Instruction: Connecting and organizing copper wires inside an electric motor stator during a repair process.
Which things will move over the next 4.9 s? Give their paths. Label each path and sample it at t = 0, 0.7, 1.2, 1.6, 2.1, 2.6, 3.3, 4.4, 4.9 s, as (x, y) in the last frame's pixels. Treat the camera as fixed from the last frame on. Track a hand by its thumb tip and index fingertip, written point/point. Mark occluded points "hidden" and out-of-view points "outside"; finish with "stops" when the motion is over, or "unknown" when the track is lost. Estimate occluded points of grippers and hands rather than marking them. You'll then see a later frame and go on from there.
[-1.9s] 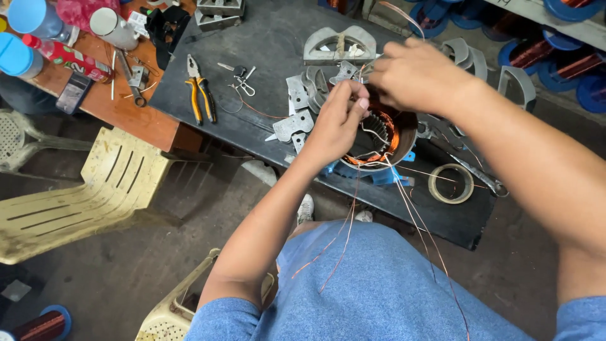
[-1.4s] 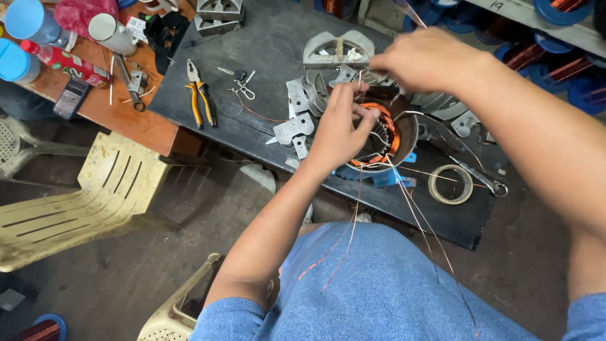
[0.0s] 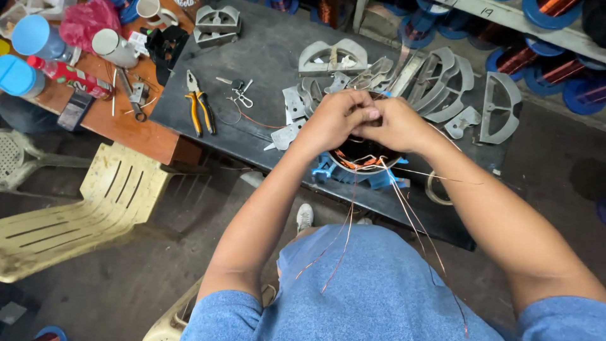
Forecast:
left hand: (379, 114)/(374, 114) (359, 137)/(357, 135) (356, 128)/(355, 127) (358, 122)/(358, 92) (373, 113)/(375, 114) (370, 77)/(363, 35) (363, 75)/(363, 40) (371, 106)/(379, 107) (372, 108)/(380, 96)
right hand: (354, 136)/(367, 130) (367, 143)/(363, 137) (364, 139)/(352, 106) (364, 123)/(366, 106) (379, 89)/(379, 92) (376, 85)/(376, 85) (379, 81)/(373, 82) (413, 79)/(392, 83) (379, 122)/(379, 118)

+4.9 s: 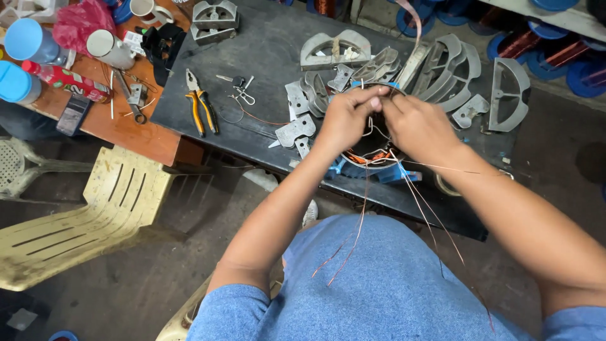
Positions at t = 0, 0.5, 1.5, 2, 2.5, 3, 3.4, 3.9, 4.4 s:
blue motor stator with copper windings: (375, 128) (375, 128) (375, 128) (375, 128) (375, 128) (372, 121) (370, 120) (362, 119) (363, 120)
twisted copper lead wire: (417, 45) (413, 47) (415, 49) (433, 56) stops
left hand: (380, 100)/(388, 87) (380, 109)/(385, 100) (376, 108)/(377, 98) (348, 102)/(369, 86) (325, 110)/(332, 99) (348, 178)/(319, 148) (321, 160)/(317, 143) (295, 145)/(285, 139) (340, 223)/(347, 236)
right hand: (387, 114)/(387, 109) (387, 87)/(385, 85) (382, 108)/(378, 95) (396, 135)/(374, 136) (417, 104)/(398, 91) (424, 108)/(417, 96) (419, 116)/(407, 106) (412, 146)/(409, 126) (433, 164)/(425, 158)

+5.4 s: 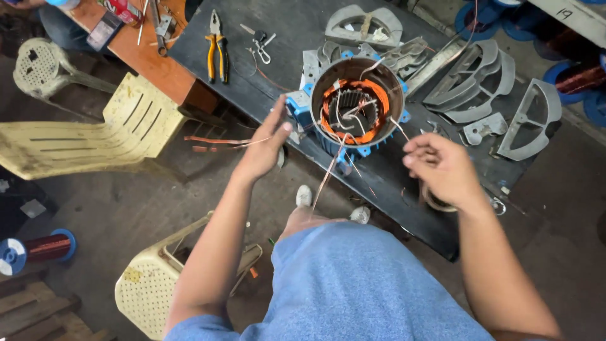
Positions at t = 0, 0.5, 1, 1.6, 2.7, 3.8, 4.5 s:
blue motor stator with copper windings: (357, 102) (358, 103) (376, 116) (367, 119) stops
twisted copper lead wire: (456, 55) (456, 55) (456, 55) (464, 141) (430, 56) stops
copper lead wire with white sleeve: (415, 150) (392, 189) (392, 189) (392, 189) (392, 189) (390, 185) (403, 182)
copper lead wire with white sleeve: (381, 62) (381, 62) (381, 62) (381, 62) (423, 134) (428, 132) (428, 132)
pair of long copper lead wires: (256, 142) (258, 152) (279, 67) (284, 41) stops
left hand: (289, 125)/(286, 97) (296, 96)/(302, 94) (345, 62)/(340, 68) (296, 60)/(298, 47) (382, 168)/(382, 156) (389, 144)/(383, 134) (313, 214)/(306, 209)
right hand: (407, 160)/(409, 147) (411, 87)/(407, 71) (407, 159)/(410, 141) (404, 149)/(400, 143) (424, 144)/(422, 134) (441, 163)/(444, 134) (477, 198)/(475, 213)

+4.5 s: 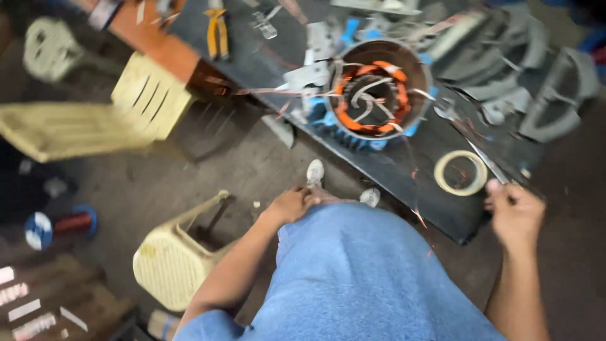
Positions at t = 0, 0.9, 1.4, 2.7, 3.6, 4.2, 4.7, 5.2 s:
copper lead wire with white sleeve: (415, 180) (415, 180) (415, 180) (415, 180) (439, 179) (455, 176) (468, 144) (485, 174)
copper lead wire with white sleeve: (431, 97) (431, 97) (431, 97) (431, 97) (471, 139) (495, 135) (505, 149) (511, 89)
left hand: (319, 197)/(312, 191) (195, 94)/(196, 86) (220, 119)/(224, 105) (374, 168)/(380, 158) (392, 109)/(398, 90) (399, 111)/(400, 108) (401, 114)/(407, 109) (400, 114)/(405, 115)
right hand: (493, 181)/(490, 197) (286, 191)/(281, 185) (285, 184)/(281, 177) (507, 183)/(503, 180) (413, 126)/(415, 114) (420, 125)/(416, 112) (416, 122)/(410, 118) (418, 126)/(415, 117)

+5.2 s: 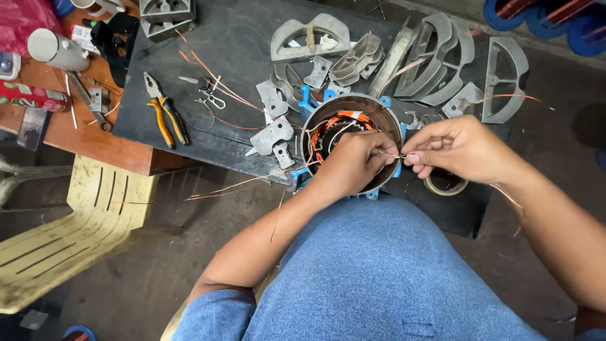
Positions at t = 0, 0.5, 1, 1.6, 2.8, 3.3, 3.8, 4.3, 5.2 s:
copper lead wire with white sleeve: (483, 180) (448, 174) (445, 172) (447, 174) (449, 176) (437, 179) (437, 200) (435, 196) (416, 216)
copper lead wire with white sleeve: (478, 102) (502, 119) (497, 110) (480, 91) (435, 143) (470, 126) (470, 116) (446, 135) (450, 107)
left hand: (389, 157)/(395, 157) (392, 160)/(393, 140) (387, 148)/(392, 147) (393, 154)/(396, 153) (392, 153)/(396, 156) (385, 151)/(391, 155) (386, 149)/(395, 155) (388, 149)/(391, 155) (386, 153)/(384, 161)
right hand: (410, 162)/(402, 153) (407, 157)/(406, 154) (405, 155)/(403, 150) (402, 155)/(401, 154) (404, 159)/(408, 157) (408, 155)/(410, 166) (401, 157)/(406, 152) (408, 151)/(412, 163) (401, 159)/(405, 152)

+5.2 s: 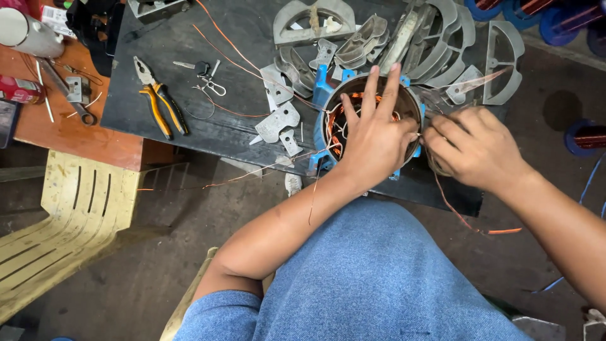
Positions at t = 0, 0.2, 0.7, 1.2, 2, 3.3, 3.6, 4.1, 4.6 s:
copper lead wire with white sleeve: (443, 194) (438, 187) (439, 196) (436, 186) (439, 191) (437, 182) (455, 148) (446, 183) (459, 145)
copper lead wire with white sleeve: (464, 87) (454, 123) (444, 140) (450, 120) (451, 107) (464, 109) (472, 132) (467, 108) (476, 129)
left hand: (410, 134)/(407, 141) (414, 135)/(406, 147) (418, 131)/(408, 151) (424, 134)/(413, 149) (421, 131)/(412, 148) stops
right hand: (427, 138)/(430, 131) (425, 138)/(435, 136) (430, 135)/(431, 143) (433, 140)/(438, 131) (430, 131)/(432, 142) (431, 141)/(437, 132) (435, 131)/(437, 138) (442, 136)/(449, 131) (430, 133)/(428, 137)

